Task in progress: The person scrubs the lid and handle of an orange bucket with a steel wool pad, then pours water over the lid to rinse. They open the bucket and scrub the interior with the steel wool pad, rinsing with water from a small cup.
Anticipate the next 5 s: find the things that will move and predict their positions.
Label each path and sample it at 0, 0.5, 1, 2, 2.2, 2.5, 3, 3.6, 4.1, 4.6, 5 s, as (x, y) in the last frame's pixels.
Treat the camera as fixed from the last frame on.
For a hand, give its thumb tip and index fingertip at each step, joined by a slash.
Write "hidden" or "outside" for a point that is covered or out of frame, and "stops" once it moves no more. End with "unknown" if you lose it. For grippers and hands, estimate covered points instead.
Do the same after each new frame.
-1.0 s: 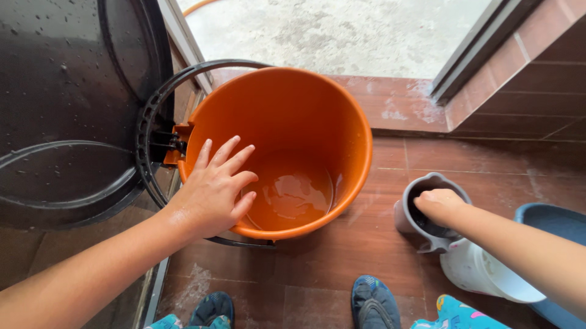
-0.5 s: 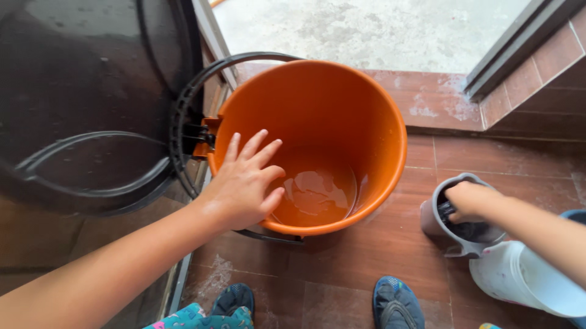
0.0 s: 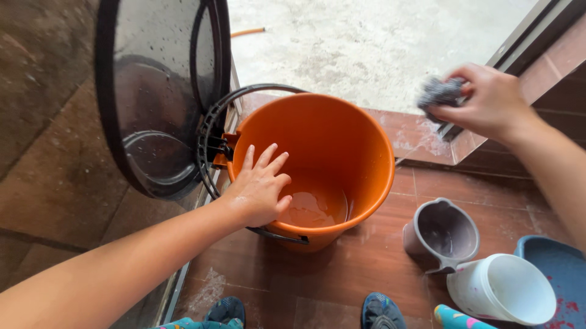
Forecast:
steel wool pad: (440, 96) (314, 75) (271, 105) hidden hidden hidden (367, 135) (367, 127) stops
left hand: (289, 200)/(285, 180) (292, 202)/(291, 167) (296, 200)/(294, 169) (293, 204)/(287, 176) (293, 201)/(285, 177) (291, 200)/(282, 175) (289, 197)/(285, 163) (290, 195)/(292, 151) (290, 195)/(294, 147) unknown
right hand: (432, 115)/(447, 85) (322, 85)/(310, 65) (269, 109)/(262, 108) (300, 101)/(299, 99) (329, 110)/(333, 107) (356, 116)/(357, 121) (382, 142)/(381, 130) (371, 136)/(370, 104) (369, 135)/(368, 105) (369, 136)/(368, 107) (373, 136)/(373, 113)

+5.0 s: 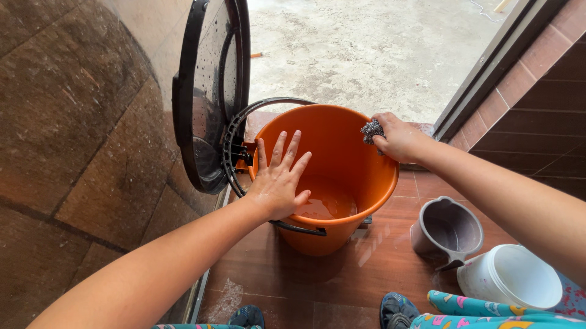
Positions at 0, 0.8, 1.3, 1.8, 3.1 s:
steel wool pad: (372, 131) (375, 138) (375, 128) (317, 200) (385, 159)
right hand: (375, 137)/(374, 118) (380, 145)/(375, 127) (375, 137)/(375, 120) (322, 210)/(307, 187) (392, 164)/(379, 149)

